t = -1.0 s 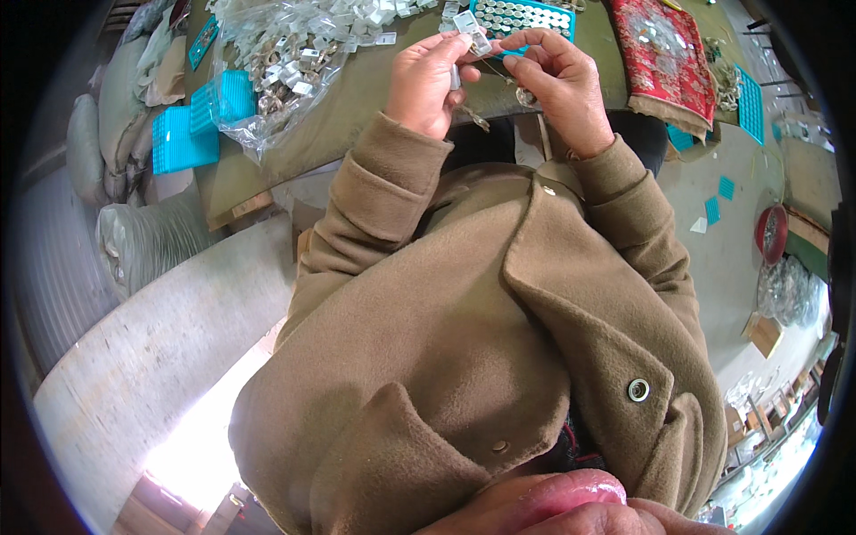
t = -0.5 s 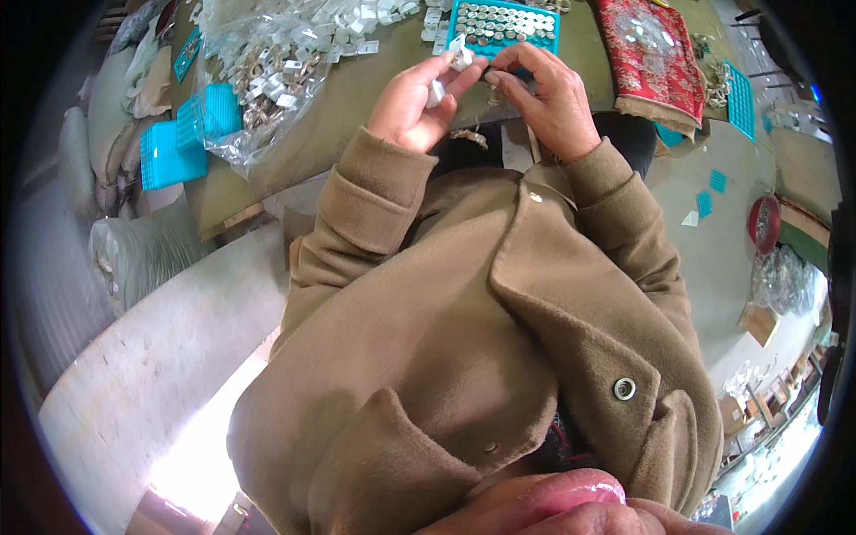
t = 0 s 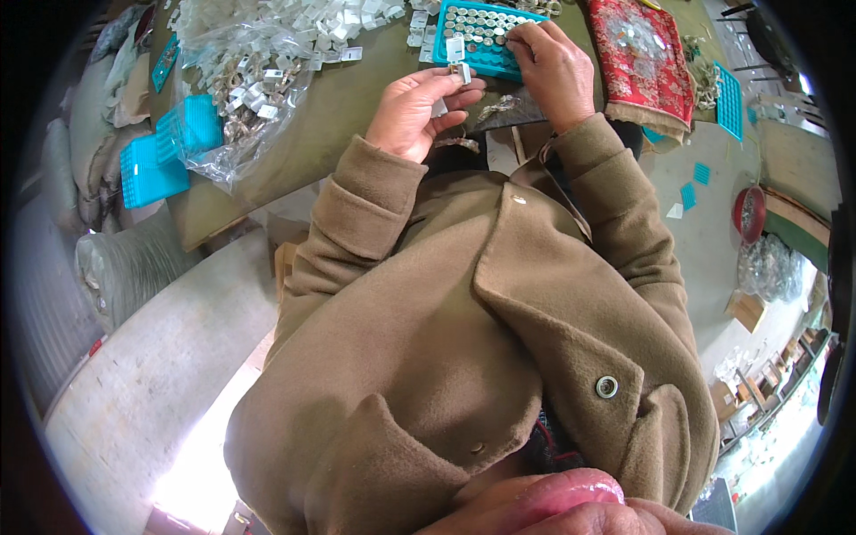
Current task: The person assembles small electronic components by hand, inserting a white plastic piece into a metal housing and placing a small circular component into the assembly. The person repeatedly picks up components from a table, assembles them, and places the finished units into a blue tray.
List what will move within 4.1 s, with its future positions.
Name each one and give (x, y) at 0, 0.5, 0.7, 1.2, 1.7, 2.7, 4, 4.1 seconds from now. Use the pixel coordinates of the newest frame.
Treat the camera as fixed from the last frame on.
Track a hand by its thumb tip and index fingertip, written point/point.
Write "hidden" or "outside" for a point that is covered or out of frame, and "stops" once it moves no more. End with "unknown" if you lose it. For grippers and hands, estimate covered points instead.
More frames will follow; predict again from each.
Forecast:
white plastic battery case with LED wire: (459, 68) (466, 59) (465, 58) (471, 66) (446, 62) (475, 74) (492, 72) (494, 71)
left hand: (452, 76)/(466, 72) (457, 67)/(469, 62) (455, 67)/(468, 62) (466, 79)/(470, 64) (440, 64)/(451, 66) (477, 79)/(479, 66) (466, 62)/(481, 69) (470, 61)/(487, 71)
right hand: (509, 41)/(512, 37) (504, 45)/(498, 35) (499, 45)/(504, 36) (482, 74)/(485, 62) (482, 41)/(478, 32) (493, 73)/(483, 63) (497, 87)/(475, 52) (496, 91)/(478, 54)

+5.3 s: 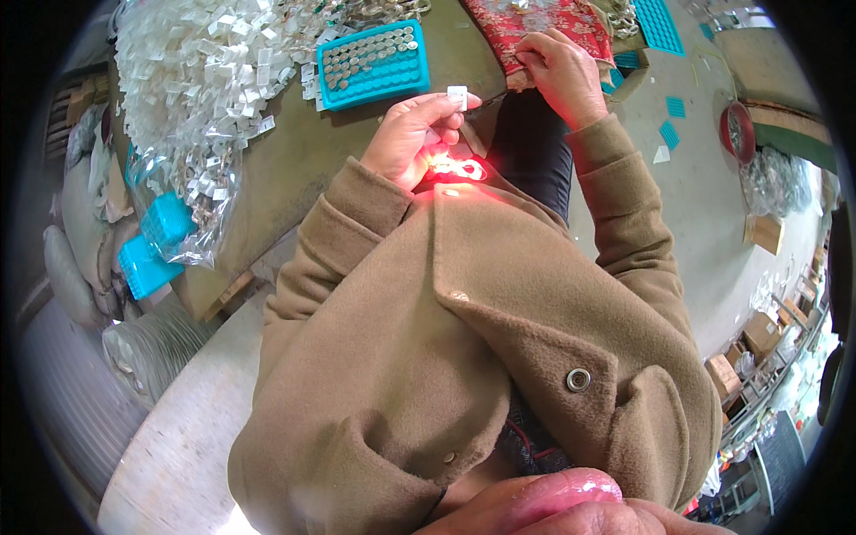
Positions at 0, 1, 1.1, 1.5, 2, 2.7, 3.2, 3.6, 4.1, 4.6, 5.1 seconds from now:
white plastic battery case with LED wire: (457, 98) (398, 94) (398, 96) (379, 108) (324, 106) hidden hidden hidden hidden hidden hidden
small white plastic case: hidden (386, 149) (384, 150) (364, 153) hidden hidden hidden hidden hidden hidden hidden
small green circuit board with wire: hidden hidden hidden hidden hidden hidden outside (388, 61) (371, 81) (368, 94) (357, 111)
left hand: (452, 96)/(474, 99) (376, 94)/(399, 92) (378, 96)/(400, 99) (364, 106)/(381, 108) (327, 101)/(344, 100) (186, 158)/(184, 144) (335, 84)/(356, 74) (389, 79)/(394, 69) (366, 99)/(370, 96) (246, 109)/(234, 100) (279, 114)/(276, 110)
right hand: (523, 53)/(523, 45) (414, 84)/(405, 79) (413, 88)/(409, 84) (395, 98)/(392, 97) (380, 72)/(376, 70) (365, 18)/(377, 11) outside (395, 61)/(394, 58) (378, 82)/(381, 79) (372, 99)/(372, 97) (362, 115)/(367, 115)

